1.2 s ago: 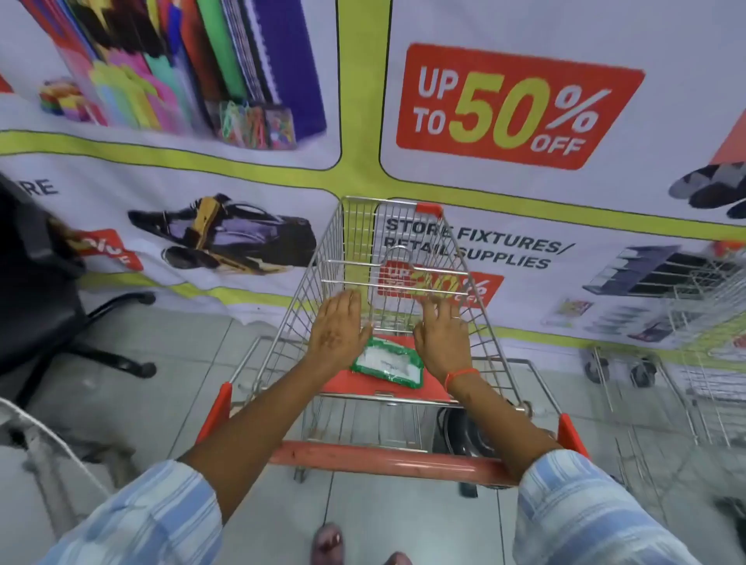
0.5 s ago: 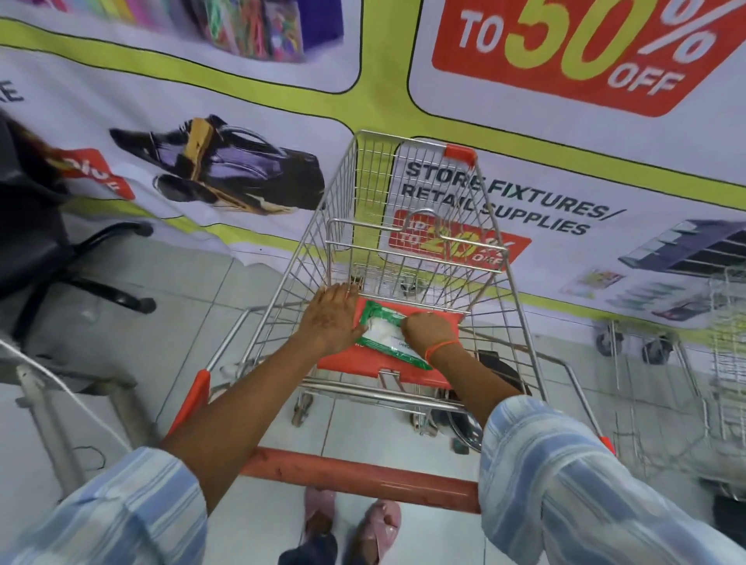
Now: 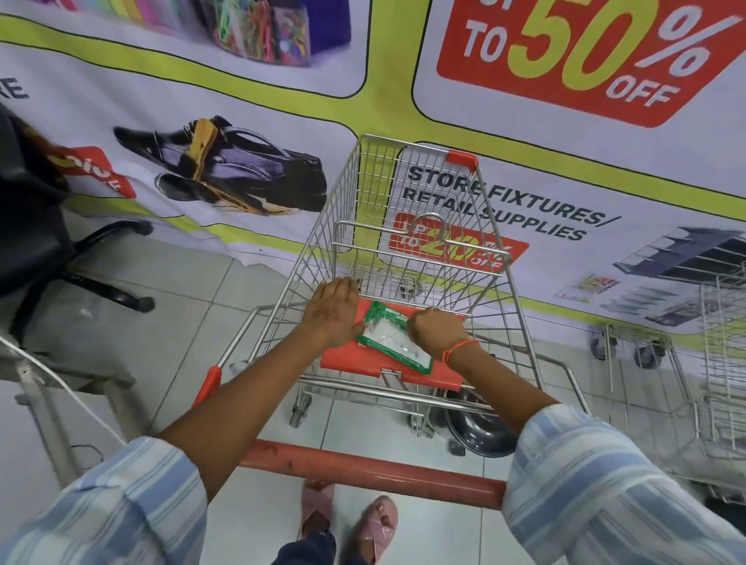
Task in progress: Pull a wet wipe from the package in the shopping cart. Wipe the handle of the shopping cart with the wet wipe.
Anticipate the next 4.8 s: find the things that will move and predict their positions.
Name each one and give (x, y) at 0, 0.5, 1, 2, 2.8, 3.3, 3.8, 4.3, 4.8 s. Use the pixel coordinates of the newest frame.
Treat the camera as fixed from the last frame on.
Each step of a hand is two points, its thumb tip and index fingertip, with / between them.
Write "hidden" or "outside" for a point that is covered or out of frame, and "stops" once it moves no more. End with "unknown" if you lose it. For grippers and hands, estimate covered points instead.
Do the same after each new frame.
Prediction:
white wet wipe: hidden (412, 329) (445, 338) (325, 480) (306, 477) (298, 475) (291, 454) (264, 478) (352, 480)
green wet wipe package: (394, 338) (419, 364) (420, 372) stops
left hand: (367, 321)/(353, 275) (387, 337)/(387, 301) (409, 330)/(413, 321) (214, 388)/(215, 358) (211, 411)/(220, 361) (246, 433)/(224, 365) (272, 480)/(257, 379) (276, 474)/(254, 376) (286, 476)/(264, 376)
right hand: (419, 326)/(421, 331) (424, 326)/(433, 332) (452, 325)/(459, 332) (330, 499)/(323, 464) (296, 465)/(287, 443) (311, 487)/(302, 465) (321, 491)/(305, 462) (296, 477)/(267, 439) (381, 508)/(357, 477)

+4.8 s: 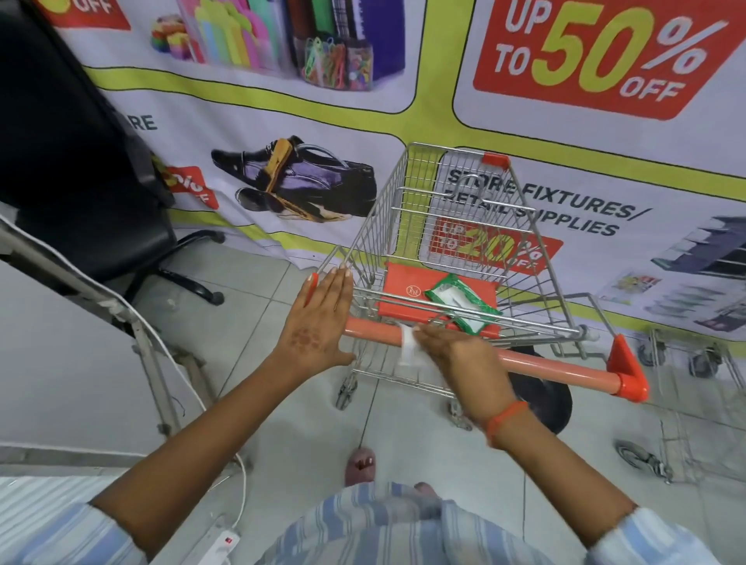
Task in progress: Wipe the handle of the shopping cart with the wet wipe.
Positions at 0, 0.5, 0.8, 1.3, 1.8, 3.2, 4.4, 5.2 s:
white wet wipe: (411, 347) (493, 363) (387, 341) (403, 342) (411, 347) (402, 345) (582, 366) outside
left hand: (360, 354)/(349, 271) (383, 354)/(374, 273) (377, 356)/(364, 273) (379, 352)/(364, 271) (379, 356)/(364, 274) (403, 366)/(395, 278) (446, 374)/(433, 278) (672, 514)/(723, 435)
right hand: (433, 368)/(415, 345) (522, 374)/(496, 346) (405, 340)/(396, 333) (401, 330)/(395, 321) (410, 333)/(404, 328) (425, 336)/(430, 353) (592, 363)/(591, 344) outside

